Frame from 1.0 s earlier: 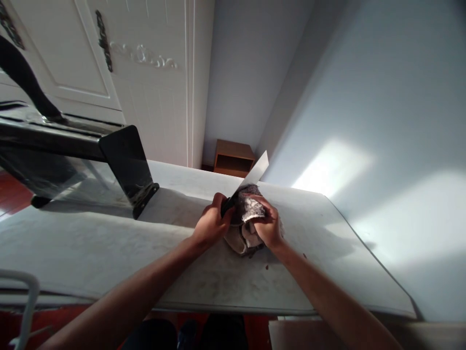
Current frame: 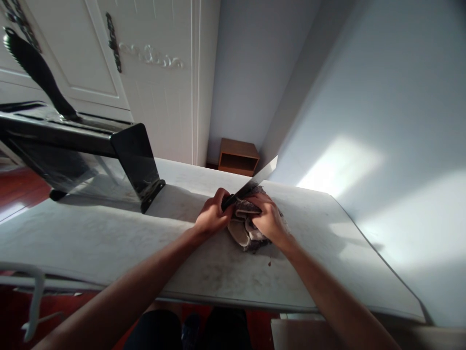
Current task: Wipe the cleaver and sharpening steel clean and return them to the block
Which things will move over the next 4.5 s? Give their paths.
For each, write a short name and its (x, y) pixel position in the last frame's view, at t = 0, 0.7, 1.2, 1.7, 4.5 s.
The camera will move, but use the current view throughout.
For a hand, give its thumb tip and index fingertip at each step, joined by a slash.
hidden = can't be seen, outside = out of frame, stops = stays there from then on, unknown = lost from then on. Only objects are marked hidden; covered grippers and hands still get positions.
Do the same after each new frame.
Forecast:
cleaver with black handle: (254, 181) (249, 181) (259, 176) (247, 200) (243, 164)
gray-brown towel: (249, 222) (251, 219) (252, 216) (263, 207) (245, 232)
left hand: (233, 205)/(229, 201) (232, 203)/(227, 200) (233, 212)/(231, 204) (240, 210)/(232, 208) (238, 206)/(235, 188)

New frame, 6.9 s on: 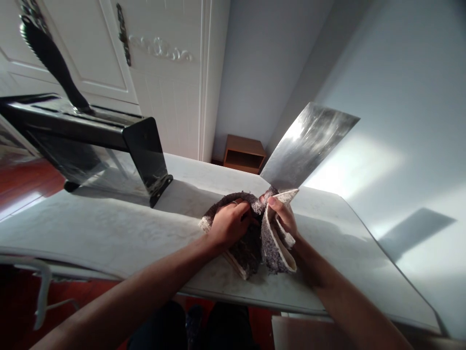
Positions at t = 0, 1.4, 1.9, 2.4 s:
cleaver with black handle: (300, 156) (290, 167) (284, 162) (280, 157)
left hand: (249, 216)/(246, 219) (263, 215)/(259, 204) (263, 216)/(249, 203) (256, 216)/(246, 198)
right hand: (269, 198)/(263, 202) (276, 186)/(272, 199) (272, 191)/(266, 199) (265, 198)/(260, 207)

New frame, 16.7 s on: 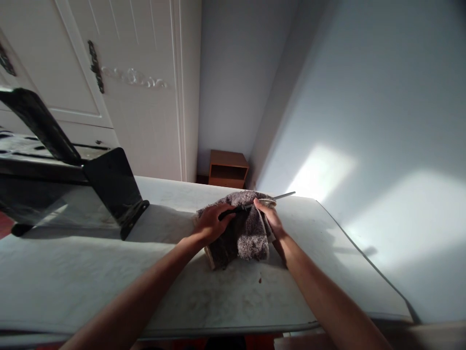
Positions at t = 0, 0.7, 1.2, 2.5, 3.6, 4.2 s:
left hand: (234, 214)/(236, 208) (229, 210)/(231, 212) (236, 211)/(231, 209) (229, 207)/(227, 212) (233, 213)/(229, 210) (230, 205)/(227, 215)

